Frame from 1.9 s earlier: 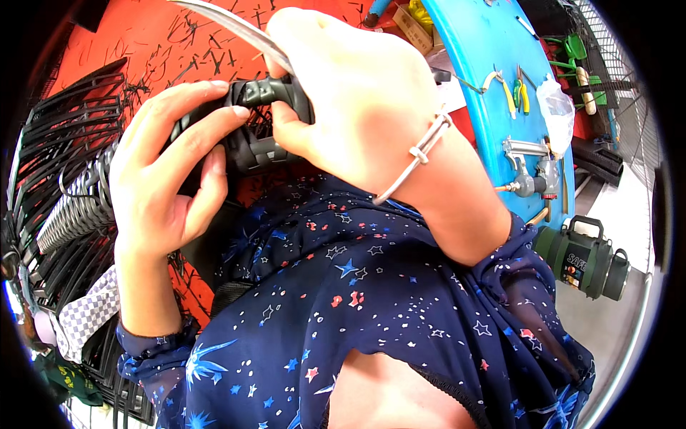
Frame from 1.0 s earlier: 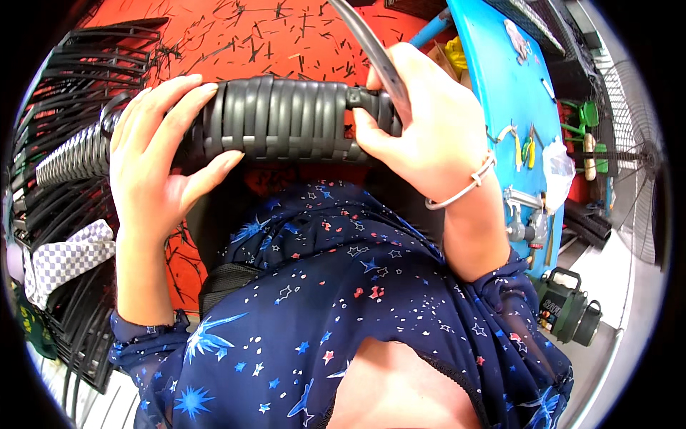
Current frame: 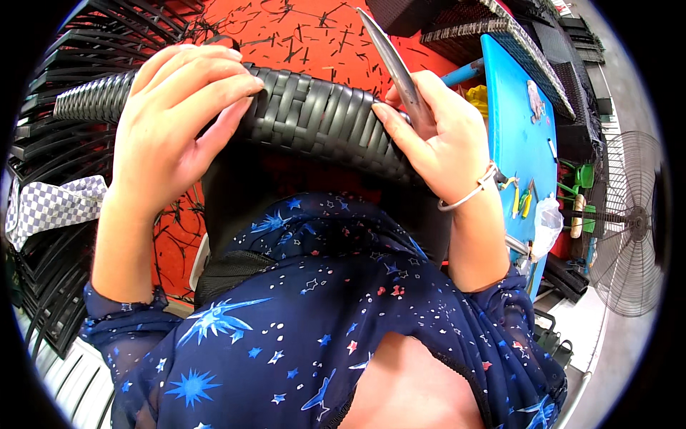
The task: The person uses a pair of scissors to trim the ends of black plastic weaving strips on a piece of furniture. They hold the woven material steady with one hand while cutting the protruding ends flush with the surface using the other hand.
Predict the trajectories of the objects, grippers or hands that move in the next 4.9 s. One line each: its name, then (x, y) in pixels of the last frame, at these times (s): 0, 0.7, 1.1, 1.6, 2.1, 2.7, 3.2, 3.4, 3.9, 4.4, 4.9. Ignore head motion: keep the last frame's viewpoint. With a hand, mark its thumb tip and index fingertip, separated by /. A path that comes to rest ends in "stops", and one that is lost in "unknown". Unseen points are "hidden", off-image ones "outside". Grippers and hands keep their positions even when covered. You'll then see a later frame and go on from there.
black woven rattan furniture panel: (273, 107) (355, 156) (356, 162) (325, 153) (323, 158) (327, 93) (378, 104) (367, 121) (381, 127) (394, 130) (387, 133)
pointed metal weaving tool: (399, 73) (506, 181) (488, 175) (492, 175) (495, 177) (512, 132) (527, 126) (564, 172) (444, 228) (443, 215) (433, 195)
left hand: (236, 102)/(250, 80) (248, 122)/(256, 101) (242, 138)/(255, 110) (246, 145)/(250, 118) (240, 151)/(245, 130) (194, 81)/(180, 33) (265, 97)/(235, 44) (274, 141)/(240, 88) (296, 143)/(263, 94) (320, 145)/(287, 96) (323, 150)/(284, 104)
right hand: (379, 110)/(399, 97) (479, 168)/(492, 164) (474, 171)/(465, 168) (476, 170)/(473, 164) (472, 172)/(474, 165) (497, 120)/(494, 121) (526, 121)/(526, 122) (554, 176)/(541, 166) (444, 184)/(409, 193) (443, 174)/(416, 179) (436, 169)/(422, 188)

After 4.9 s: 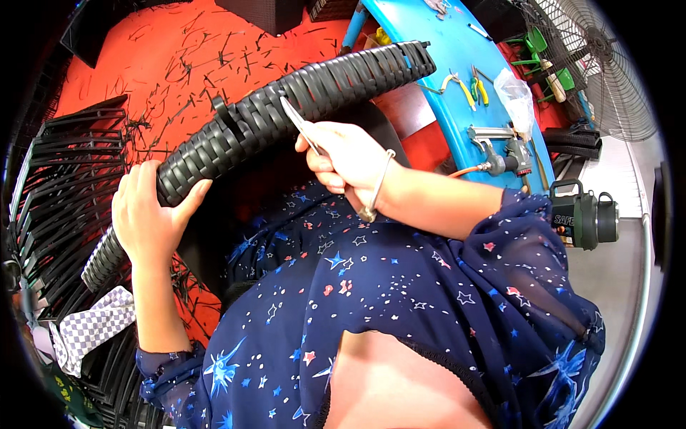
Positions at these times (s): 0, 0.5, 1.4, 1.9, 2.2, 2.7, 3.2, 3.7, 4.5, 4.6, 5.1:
black woven rattan furniture panel: (247, 127) (243, 124) (244, 129) (250, 115) (264, 107) (266, 106) (253, 113) (263, 115) stops
pointed metal weaving tool: (317, 148) (304, 132) (302, 129) (355, 57) (336, 52) (327, 50) (315, 52) (292, 53) (283, 62) (286, 59) (318, 67)
left hand: (203, 180)/(157, 171) (197, 178)/(158, 166) (199, 187)/(156, 170) (222, 115)/(217, 94) (240, 113)/(235, 98) (222, 115)/(205, 113) (213, 118)/(203, 110) (208, 128)/(190, 123) (209, 129)/(200, 133) (212, 128)/(202, 128) (210, 133)/(197, 138)
right hand: (303, 124)/(301, 150) (292, 117)/(289, 143) (301, 139)/(304, 150) (349, 69)/(355, 61) (334, 62)/(338, 47) (327, 62)/(332, 50) (315, 65)/(323, 53) (296, 69)/(311, 61) (289, 74)/(302, 66) (292, 71)/(304, 65) (316, 72)/(316, 55)

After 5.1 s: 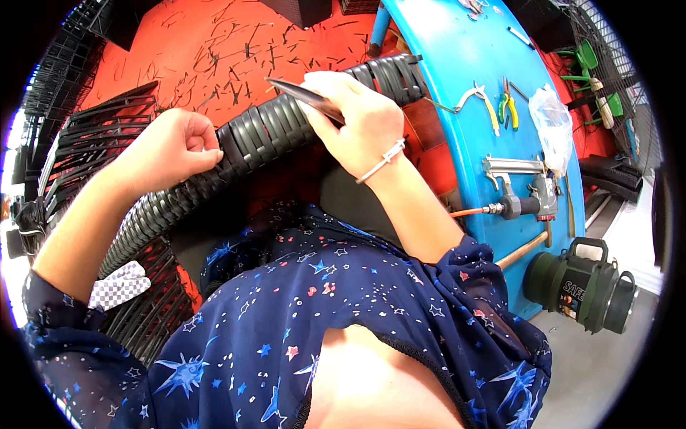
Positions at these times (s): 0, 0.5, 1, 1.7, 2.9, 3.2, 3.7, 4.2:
black woven rattan furniture panel: (255, 145) (271, 132) (274, 142) (281, 145) (290, 151) (293, 148) (305, 161) (324, 150)
pointed metal weaving tool: (313, 100) (315, 155) (302, 164) (300, 160) hidden hidden hidden hidden
left hand: (214, 158)/(203, 162) (242, 159)/(258, 113) (240, 157)/(255, 134) (250, 144)/(268, 126) (259, 147)/(282, 133) (264, 142)/(285, 127) (265, 162)/(289, 151) (296, 175)/(296, 147)
right hand: (312, 105)/(311, 87) (331, 152)/(303, 122) (316, 163)/(299, 137) (312, 161)/(308, 135) (316, 119)/(322, 107) (303, 119)/(319, 106) (304, 125)/(328, 109) (437, 46)/(442, 50)

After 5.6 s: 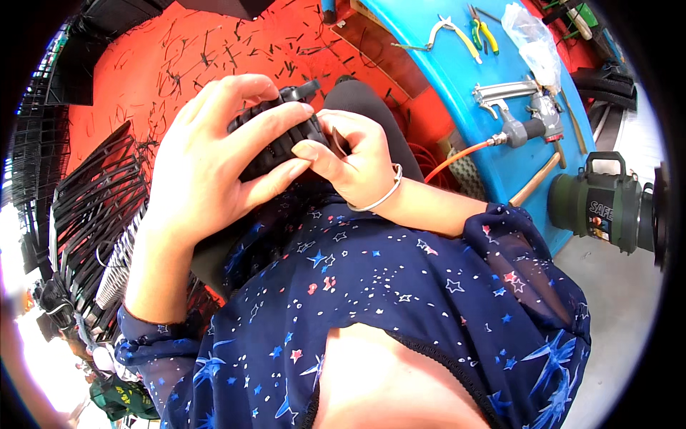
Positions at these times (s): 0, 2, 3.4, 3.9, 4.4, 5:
black woven rattan furniture panel: (268, 159) (244, 161) (253, 159) (253, 153) (237, 132) (225, 153)
pointed metal weaving tool: (336, 139) (355, 99) (331, 107) (375, 97) (361, 37) (315, 88)
left hand: (278, 152)/(295, 106) (214, 149)/(252, 122) (216, 130)/(248, 117) (219, 130)/(253, 114) (255, 151)/(225, 95) (262, 163)/(224, 118)
right hand: (288, 155)/(319, 151) (386, 114)/(375, 77) (377, 99)/(397, 88) (414, 98)/(434, 88) (332, 76)/(323, 48) (308, 114)/(299, 130)

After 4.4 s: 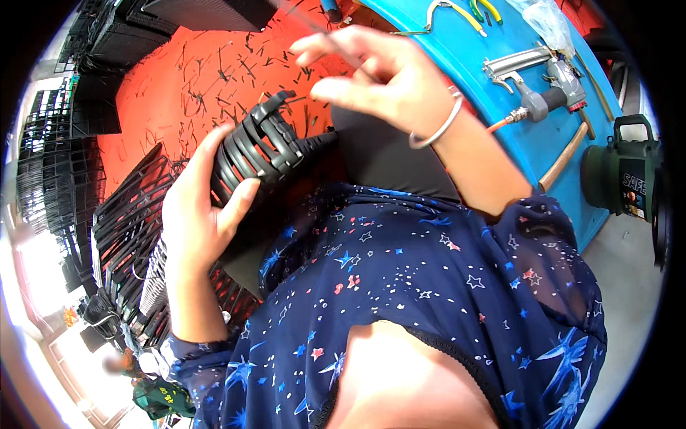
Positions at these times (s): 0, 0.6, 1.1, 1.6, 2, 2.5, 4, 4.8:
black woven rattan furniture panel: (244, 163) (241, 180) (209, 243) (222, 210) (211, 216) (204, 179) (139, 153) (249, 210)
pointed metal weaving tool: (338, 48) (315, 100) (329, 80) (347, 109) (358, 128) (276, 78) (94, 60) (138, 118)
left hand: (264, 178)/(227, 130) (272, 188)/(231, 151) (281, 183)/(241, 151) (292, 161)/(253, 138) (266, 147)/(244, 143) (164, 139)/(179, 153) (112, 204)/(118, 182) (294, 253)/(285, 222)
right hand: (318, 95)/(304, 69) (313, 128)/(309, 143) (336, 117)/(329, 129) (351, 93)/(354, 112) (348, 90)/(335, 98) (264, 94)/(266, 111) (97, 83)/(122, 76) (202, 195)/(201, 190)

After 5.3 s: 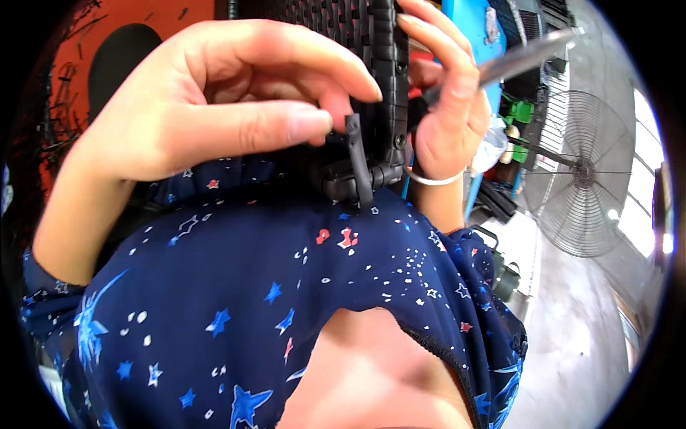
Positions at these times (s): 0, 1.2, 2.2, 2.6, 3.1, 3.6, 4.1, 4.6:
black woven rattan furniture panel: (332, 27) (364, 101) (338, 78) (349, 74) (365, 55) (366, 29) (378, 34) outside
pointed metal weaving tool: (498, 68) (497, 181) (424, 160) (435, 168) (438, 91) (405, 40) (409, 87) (405, 90)
left hand: (312, 128)/(347, 93) (333, 175)/(341, 159) (304, 113)/(326, 105) (314, 107)/(332, 100) (326, 98)/(341, 92) (324, 88)/(339, 84) (344, 77)/(375, 71) (332, 21)/(350, 17)
right hand: (458, 62)/(408, 29) (391, 222)/(412, 183) (364, 208)/(361, 201) (388, 180)/(380, 170) (402, 103)/(402, 88) (367, 75)/(372, 64) (361, 130)/(361, 109) (336, 138)/(338, 128)

